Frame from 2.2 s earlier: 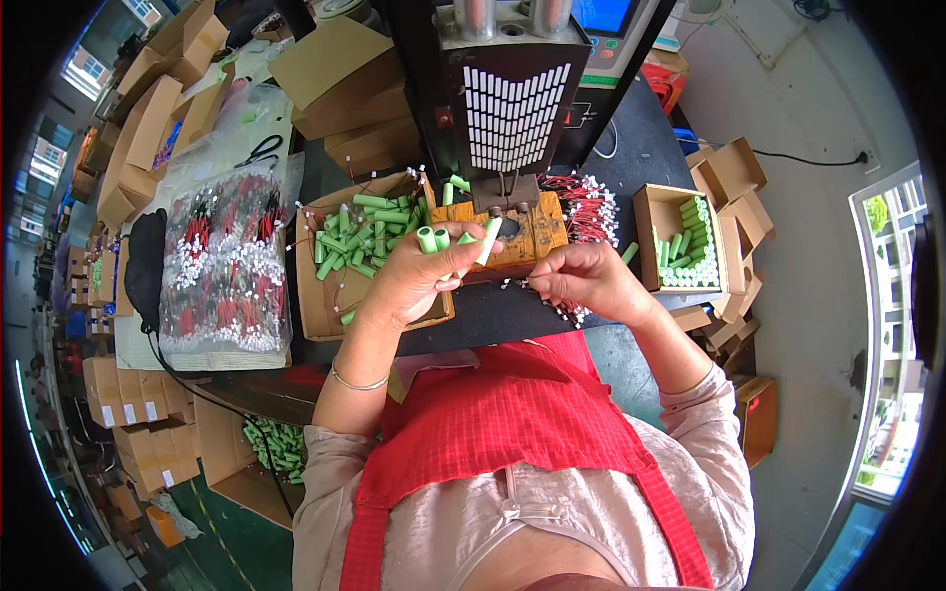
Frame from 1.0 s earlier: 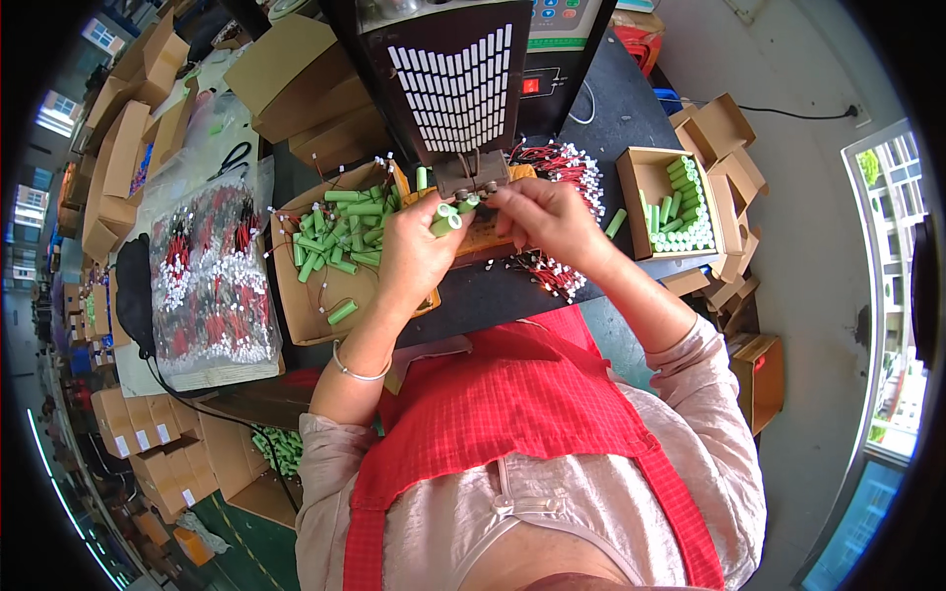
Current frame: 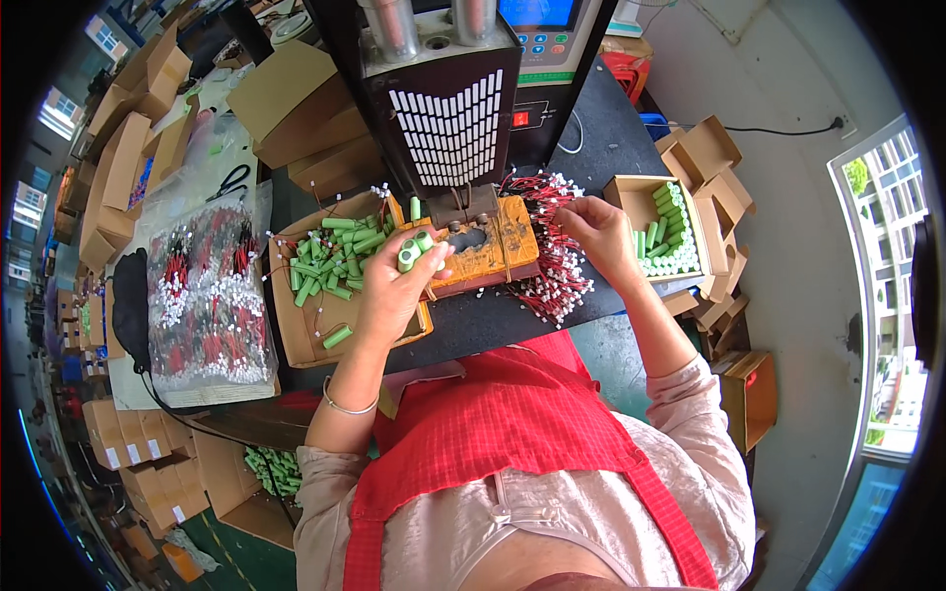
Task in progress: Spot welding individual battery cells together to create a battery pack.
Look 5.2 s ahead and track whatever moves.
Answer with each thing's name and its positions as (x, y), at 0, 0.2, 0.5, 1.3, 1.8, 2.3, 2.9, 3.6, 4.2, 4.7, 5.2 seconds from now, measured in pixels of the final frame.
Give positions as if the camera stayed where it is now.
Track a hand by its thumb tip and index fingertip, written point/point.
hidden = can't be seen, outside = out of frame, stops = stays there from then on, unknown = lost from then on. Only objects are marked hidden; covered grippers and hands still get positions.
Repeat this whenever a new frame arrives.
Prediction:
bunch of green battery cells: (414, 250) (428, 250) (446, 250) (458, 241) (430, 254) (449, 243) (318, 261) (440, 243) (455, 239) (458, 237) (443, 256)
red and black wire lead: (559, 216) (559, 211) (559, 202) (483, 232) (506, 244) (480, 236) hidden hidden hidden hidden hidden
red and black wire lead: hidden hidden hidden hidden hidden hidden hidden (535, 207) (494, 233) (493, 233) (502, 270)
left hand: (439, 249)/(439, 233) (451, 251)/(448, 238) (469, 253)/(456, 232) (473, 242)/(466, 228) (464, 263)/(458, 250) (465, 245)/(460, 226) (337, 254)/(334, 240) (460, 248)/(448, 228) (475, 243)/(462, 228) (477, 240)/(469, 225) (462, 259)/(459, 243)
right hand: (562, 212)/(562, 217) (575, 211)/(577, 208) (568, 209)/(566, 206) (490, 226)/(488, 239) (515, 248)/(510, 261) (487, 237)/(485, 249) (562, 203)/(568, 202) (545, 206)/(541, 209) (502, 236)/(511, 245) (500, 232)/(508, 241) (507, 284)/(506, 280)

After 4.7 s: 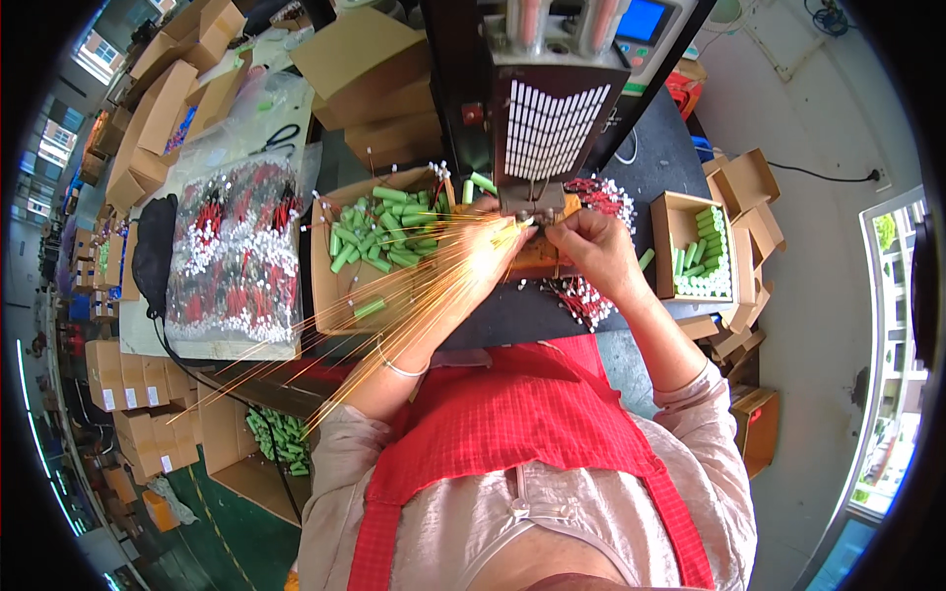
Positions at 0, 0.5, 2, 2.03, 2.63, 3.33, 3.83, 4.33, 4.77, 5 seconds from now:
bunch of green battery cells: (510, 226) (495, 243) hidden hidden (517, 223) (521, 224) (518, 226) (520, 226) (516, 223) (501, 231)
red and black wire lead: (544, 228) (549, 265) hidden hidden hidden hidden hidden hidden hidden hidden
red and black wire lead: hidden hidden hidden hidden (602, 256) (575, 254) (558, 263) (545, 232) (545, 228) (546, 239)
left hand: (528, 232)/(522, 216) (514, 248)/(511, 233) (388, 222)/(382, 208) (382, 222)/(377, 210) (522, 239)/(515, 220) (524, 234)/(519, 219) (517, 251)/(519, 233) (517, 234)/(515, 215) (516, 236)/(515, 217) (494, 240)/(495, 222)
right hand: (552, 228)/(557, 239) (553, 279)/(551, 276) (611, 198)/(617, 198) (605, 197)/(612, 199) (598, 252)/(606, 252) (572, 251)/(582, 249) (570, 274)/(568, 266) (546, 238)/(548, 240) (559, 230)/(552, 233) (588, 227)/(578, 225)

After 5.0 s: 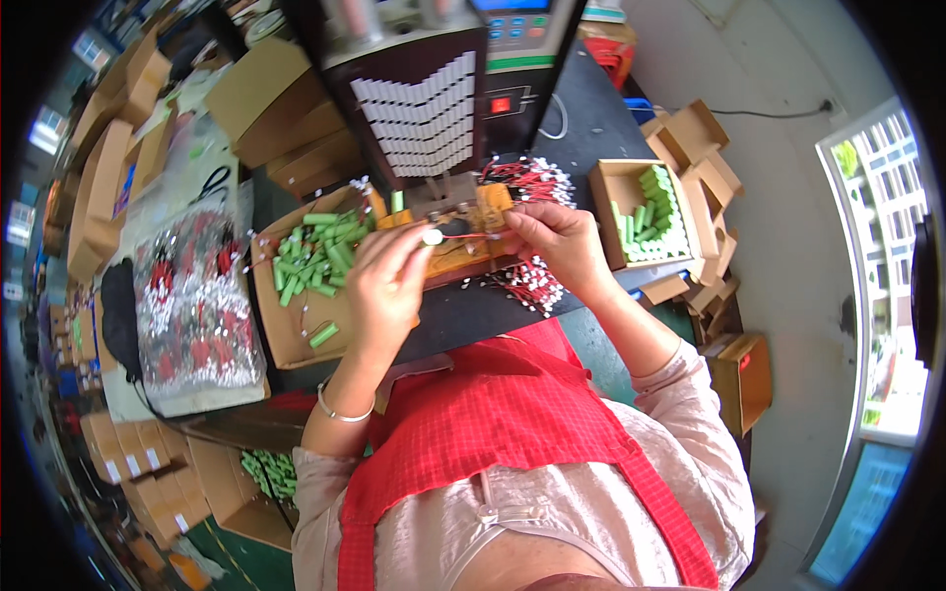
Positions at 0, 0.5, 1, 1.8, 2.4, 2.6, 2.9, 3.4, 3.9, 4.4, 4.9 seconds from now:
bunch of green battery cells: hidden hidden hidden hidden (528, 339) (521, 345) (520, 353) (519, 357) (507, 344) (508, 346) (469, 300)
red and black wire lead: hidden hidden hidden hidden hidden hidden hidden hidden hidden (543, 199) (520, 209)
left hand: (423, 246)/(420, 228) (357, 264)/(342, 239) (417, 279)/(417, 266) (534, 308)/(540, 291) (550, 353)/(554, 335) (544, 360)/(544, 339) (541, 369)/(543, 338) (546, 381)/(545, 349) (517, 337)/(530, 324) (523, 360)/(527, 348) (480, 291)/(492, 295)
right hand: (518, 214)/(509, 214) (632, 191)/(643, 185) (605, 222)/(631, 212) (628, 199)/(629, 198) (529, 371)/(530, 308) (533, 366)/(534, 313) (530, 369)/(520, 334) (531, 361)/(522, 345) (549, 308)/(546, 298) (546, 208)/(542, 207) (493, 330)/(504, 329)

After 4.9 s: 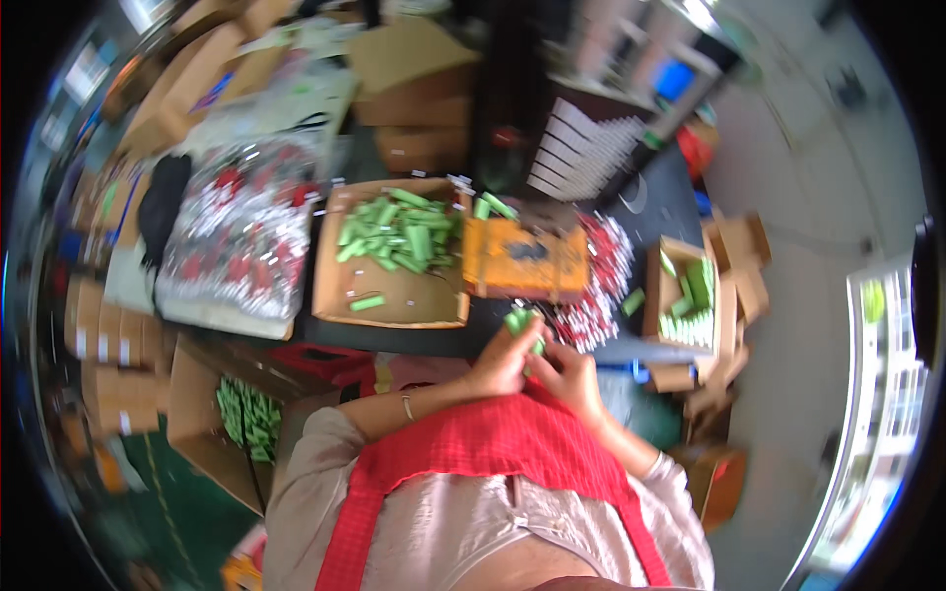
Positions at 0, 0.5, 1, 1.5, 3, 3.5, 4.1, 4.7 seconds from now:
bunch of green battery cells: (522, 325) (536, 342) (522, 258) (518, 256) (499, 245) (518, 255) (519, 255) (388, 223)
red and black wire lead: (598, 262) (576, 264) (553, 267) (550, 252) (554, 278) (548, 263) (549, 257) hidden
left hand: (535, 321)/(542, 328) (551, 354)/(560, 342) (536, 269)/(533, 247) (533, 264)/(538, 244) (524, 253)/(520, 237) (533, 262)/(530, 247) (534, 257)/(537, 242) (414, 223)/(413, 205)
right hand: (534, 359)/(542, 361) (578, 337)/(573, 332) (561, 268)/(555, 274) (552, 251)/(546, 269) (562, 289)/(565, 282) (555, 276)/(555, 272) (551, 262)/(551, 266) (629, 271)/(630, 266)

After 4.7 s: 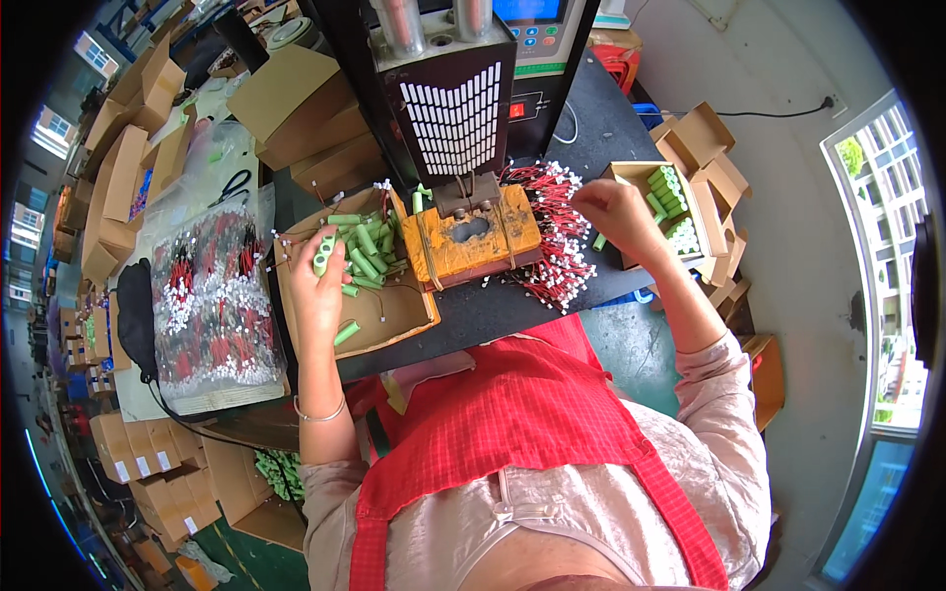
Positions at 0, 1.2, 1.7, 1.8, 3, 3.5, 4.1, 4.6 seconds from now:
bunch of green battery cells: (322, 256) (459, 258) (457, 238) (457, 237) (458, 233) (450, 234) (329, 263) (390, 259)
red and black wire lead: hidden (552, 279) (495, 228) (493, 227) (495, 237) (485, 227) hidden hidden
left hand: (345, 245)/(339, 229) (488, 261)/(483, 240) (477, 242)/(467, 224) (477, 240)/(468, 225) (475, 237)/(469, 219) (469, 231)/(467, 216) (352, 250)/(345, 235) (419, 260)/(415, 236)
right hand: (576, 205)/(576, 200) (559, 288)/(560, 278) (503, 229)/(505, 237) (500, 229)/(503, 236) (497, 229)/(495, 218) (493, 232)/(486, 218) (581, 218)/(585, 213) (599, 204)/(604, 201)

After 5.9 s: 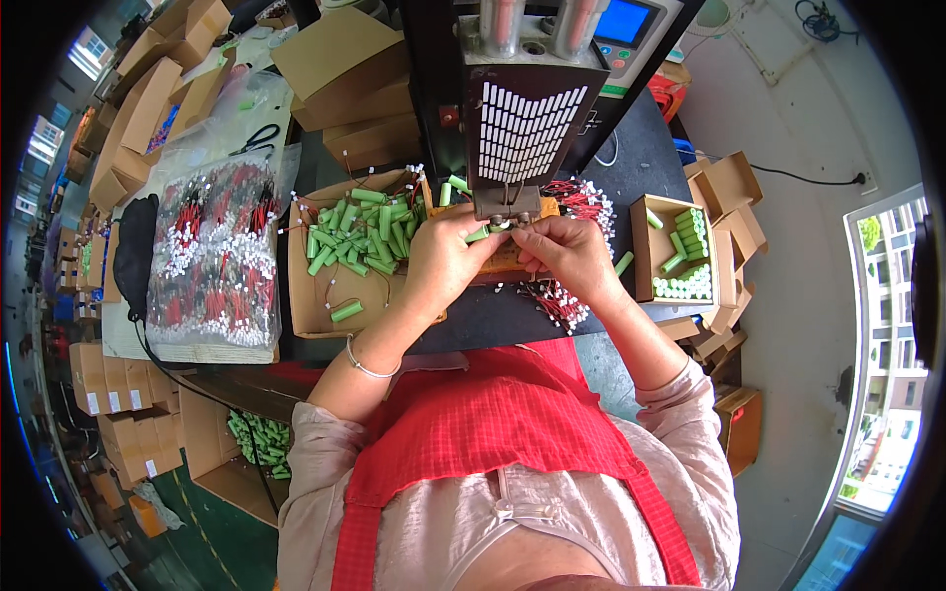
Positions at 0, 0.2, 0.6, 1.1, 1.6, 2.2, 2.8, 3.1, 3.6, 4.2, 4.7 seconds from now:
bunch of green battery cells: (485, 232) (482, 235) (469, 234) (482, 233) (469, 241) (453, 252) (503, 244) (503, 251) (498, 230) (489, 236) (493, 227)
red and black wire lead: hidden hidden hidden hidden hidden (615, 221) (610, 261) (530, 289) (523, 237) (529, 259) (518, 232)
left hand: (501, 237)/(499, 216) (498, 240)/(490, 224) (490, 251)/(489, 226) (497, 240)/(496, 221) (375, 212)/(367, 182) (471, 264)/(476, 242) (524, 258)/(521, 228) (524, 263)/(523, 248) (503, 244)/(500, 222) (499, 252)/(494, 232) (493, 245)/(494, 222)
right hand: (520, 235)/(518, 242) (528, 251)/(523, 250) (527, 262)/(523, 258) (519, 238)/(514, 243) (611, 212)/(608, 205) (618, 227)/(625, 227) (614, 260)/(619, 262) (545, 310)/(544, 291) (534, 235)/(529, 247) (541, 263)/(534, 259) (524, 238)/(525, 240)

